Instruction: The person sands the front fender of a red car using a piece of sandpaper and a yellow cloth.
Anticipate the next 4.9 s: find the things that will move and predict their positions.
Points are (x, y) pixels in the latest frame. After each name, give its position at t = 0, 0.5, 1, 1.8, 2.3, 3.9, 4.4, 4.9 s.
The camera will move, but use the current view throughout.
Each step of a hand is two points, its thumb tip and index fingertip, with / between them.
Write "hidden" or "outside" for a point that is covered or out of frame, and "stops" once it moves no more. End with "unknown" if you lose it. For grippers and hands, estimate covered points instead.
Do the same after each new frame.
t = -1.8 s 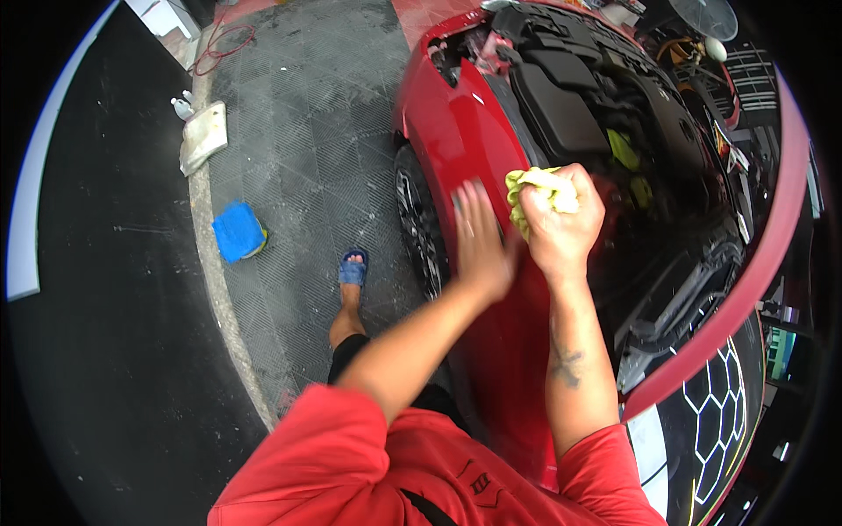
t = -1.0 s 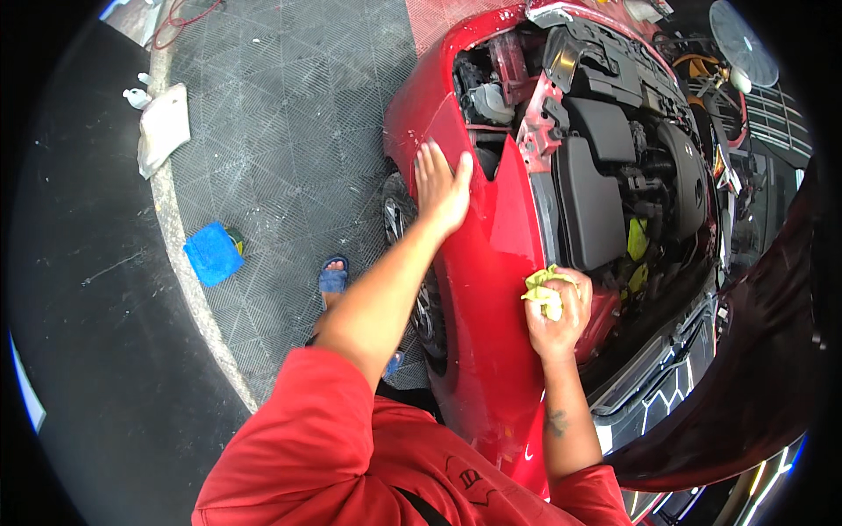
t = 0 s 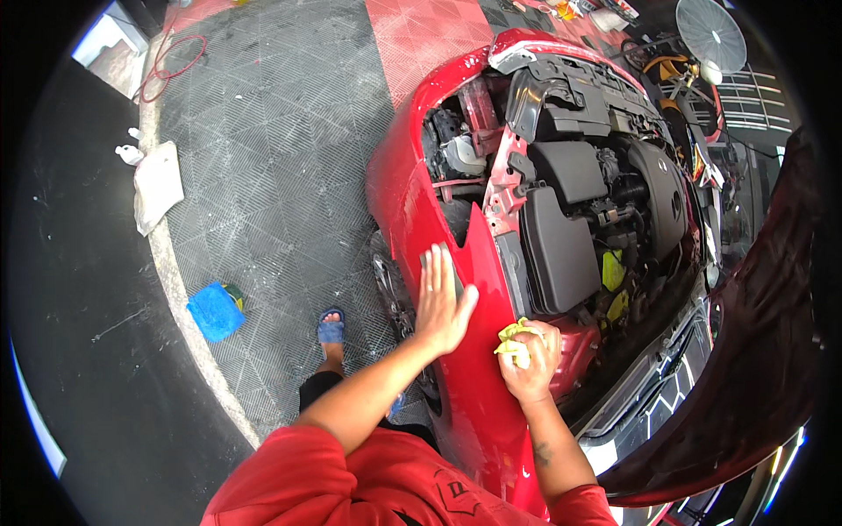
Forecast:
yellow cloth: (514, 342) (513, 338) (514, 341) (518, 337) (518, 335) (506, 299) (506, 286) (505, 289)
gray sandpaper piece: (455, 281) (450, 270) (444, 258) (440, 317) (453, 364) (454, 361) (468, 405) (467, 373)
left hand: (474, 284)/(438, 247) (441, 179)/(405, 162) (464, 256)/(425, 225) (461, 315)/(415, 286) (472, 369)/(432, 332) (466, 353)/(428, 314) (492, 411)/(461, 374) (502, 386)/(474, 342)
right hand: (508, 343)/(518, 339) (505, 340)/(515, 334) (508, 341)/(517, 336) (511, 336)/(521, 331) (514, 334)/(518, 322) (501, 299)/(509, 291) (501, 290)/(512, 280) (501, 294)/(511, 284)

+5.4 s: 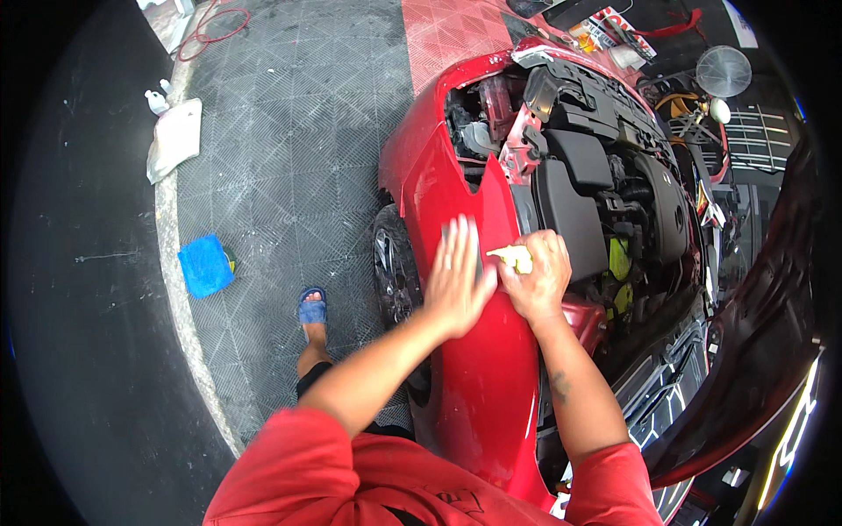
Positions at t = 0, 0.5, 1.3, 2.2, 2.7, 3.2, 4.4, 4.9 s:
yellow cloth: (513, 258) (514, 269) (515, 272) (518, 254) (524, 228) (520, 232) (492, 262) (419, 61)
gray sandpaper piece: (471, 260) (455, 240) (432, 212) (426, 255) (448, 358) (465, 387) (336, 127) (410, 34)
left hand: (492, 270)/(467, 224) (458, 172)/(432, 153) (446, 202)/(411, 190) (444, 259)/(411, 238) (466, 365)/(433, 319) (497, 399)/(467, 351) (322, 104)/(344, 116) (395, 13)/(418, 47)
right hand: (507, 257)/(518, 248) (505, 265)/(518, 254) (510, 267)/(520, 254) (511, 253)/(521, 244) (511, 235)/(524, 219) (511, 239)/(525, 227) (490, 267)/(504, 258) (429, 44)/(454, 54)

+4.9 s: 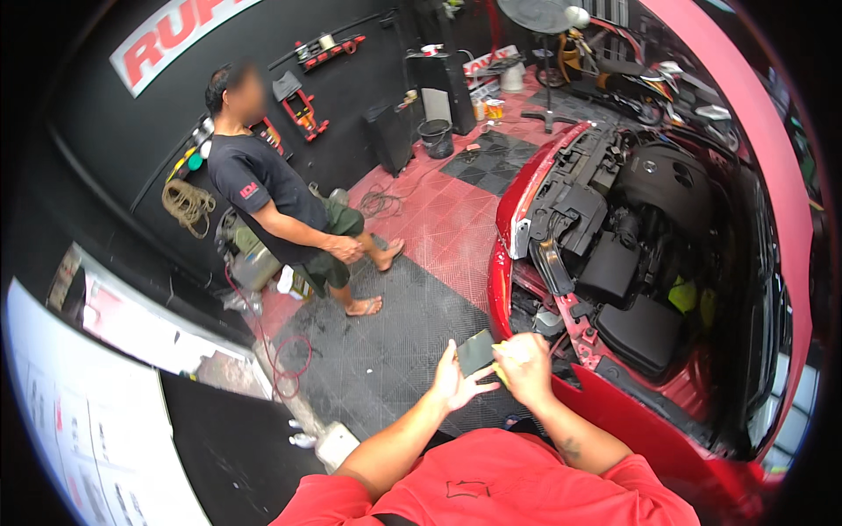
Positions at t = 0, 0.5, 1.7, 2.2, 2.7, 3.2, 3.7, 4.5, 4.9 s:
yellow cloth: (501, 373) (432, 336) (462, 256) (502, 307) (544, 375) (621, 422) stops
gray sandpaper piece: (475, 352) (458, 335) (468, 355) (422, 403) (538, 385) (553, 398) (545, 361) (550, 402) (548, 396)
left hand: (449, 342)/(481, 344) (441, 320)/(464, 326) (476, 255)/(482, 261) (519, 310)/(515, 326) (558, 390)/(563, 396) (612, 425)/(628, 427) stops
right hand: (496, 360)/(510, 346) (458, 339)/(461, 337) (454, 351)/(469, 356) (424, 396)/(430, 402) (534, 378)/(538, 386) (551, 380)/(549, 396) (544, 354)/(541, 375) (548, 384)/(546, 398) (546, 377)/(544, 393)

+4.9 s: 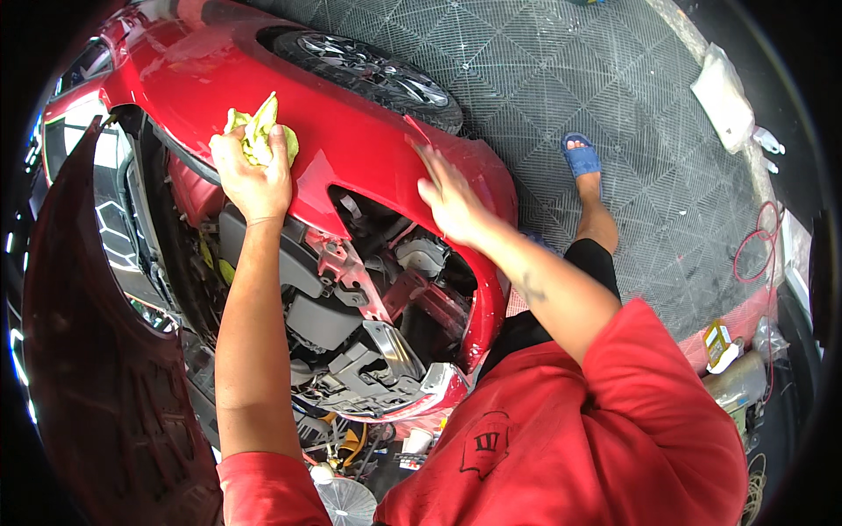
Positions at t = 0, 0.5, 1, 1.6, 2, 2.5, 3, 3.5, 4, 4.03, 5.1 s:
yellow cloth: (262, 134) (261, 135) (263, 130) (264, 126) (263, 124) (262, 130) (263, 141) (266, 161) (279, 162) (280, 161) (292, 165)
gray sandpaper piece: (421, 155) (427, 187) (418, 145) (433, 235) (350, 194) (424, 220) (411, 128) (420, 155) (337, 107) (327, 96) (329, 109)
left hand: (280, 126)/(246, 127) (279, 128)/(246, 129) (281, 124)/(245, 123) (281, 121)/(243, 122) (280, 118)/(241, 120) (280, 125)/(245, 126) (280, 135)/(249, 131) (288, 162)/(261, 148) (292, 167)/(269, 150) (292, 165)/(271, 149) (305, 171)/(276, 155)
right hand: (420, 193)/(430, 159) (424, 210)/(432, 168) (422, 193)/(432, 156) (444, 269)/(442, 226) (366, 234)/(365, 185) (426, 241)/(435, 205) (415, 158)/(410, 121) (419, 184)/(408, 139) (341, 126)/(344, 103) (322, 110)/(326, 94) (336, 131)/(339, 99)

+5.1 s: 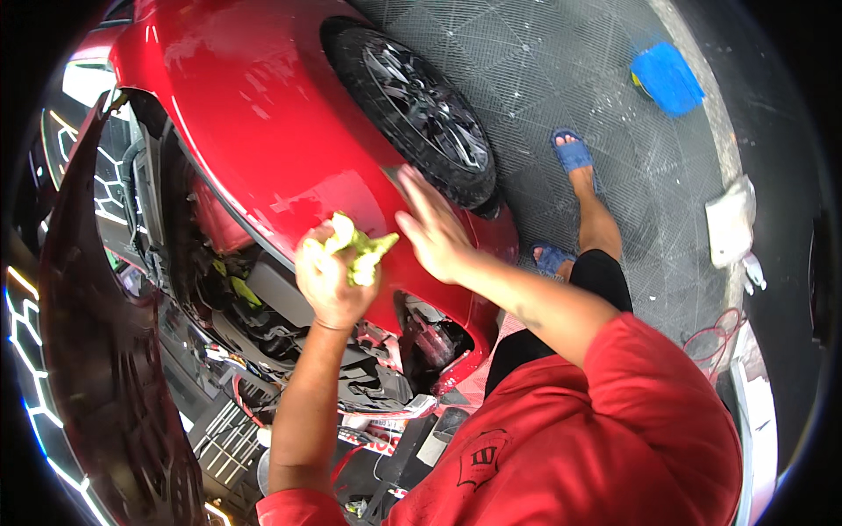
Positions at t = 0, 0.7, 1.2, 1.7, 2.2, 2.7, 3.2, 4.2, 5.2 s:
yellow cloth: (358, 250) (369, 245) (242, 146) (209, 164) (213, 167) (221, 163) (221, 162) (219, 165) (163, 197)
gray sandpaper piece: (397, 183) (431, 216) (378, 94) hidden hidden hidden hidden hidden (244, 138)
left hand: (367, 254)/(345, 241) (379, 268)/(384, 244) (277, 160)/(262, 157) (223, 154)/(214, 161) (230, 150)/(216, 158) (243, 154)/(227, 159) (233, 162)/(214, 161) (232, 157)/(210, 149) (143, 194)/(153, 208)
right hand: (402, 216)/(409, 171) (439, 237)/(438, 198) (384, 115)/(378, 79) (353, 247)/(335, 197) (300, 163)/(292, 115) (278, 87)/(284, 57) (243, 80)/(248, 47) (321, 217)/(303, 163) (243, 178)/(228, 129)

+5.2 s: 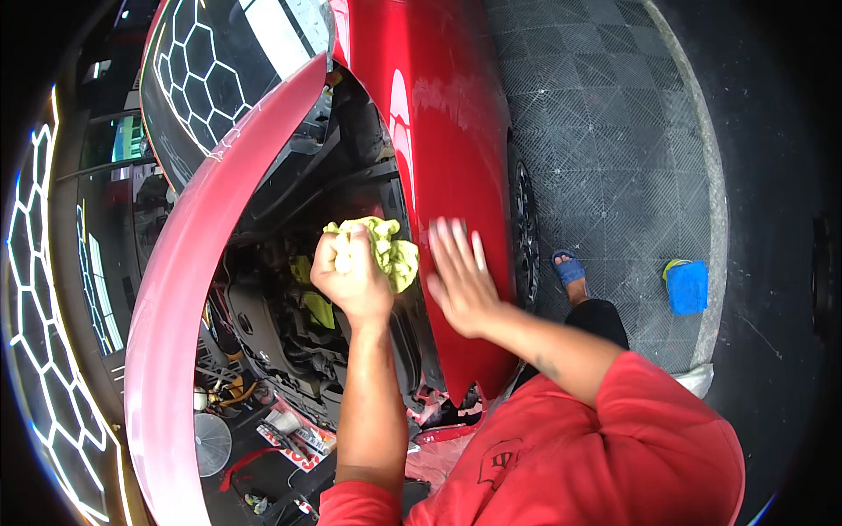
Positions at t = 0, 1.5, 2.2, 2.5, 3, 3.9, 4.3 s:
yellow cloth: (383, 251) (402, 215) (407, 249) (381, 304) (400, 401) (407, 342) (418, 287)
left hand: (355, 226)/(363, 250) (372, 186)/(382, 205) (371, 225)/(380, 236) (343, 282)/(358, 289) (372, 385)/(381, 389) (372, 321)/(381, 333) (380, 263)/(390, 275)
right hand: (427, 260)/(433, 211) (429, 236)/(437, 187) (465, 152)/(474, 125) (441, 261)/(446, 215) (437, 300)/(445, 256) (418, 269)/(428, 223) (426, 181)/(439, 137)

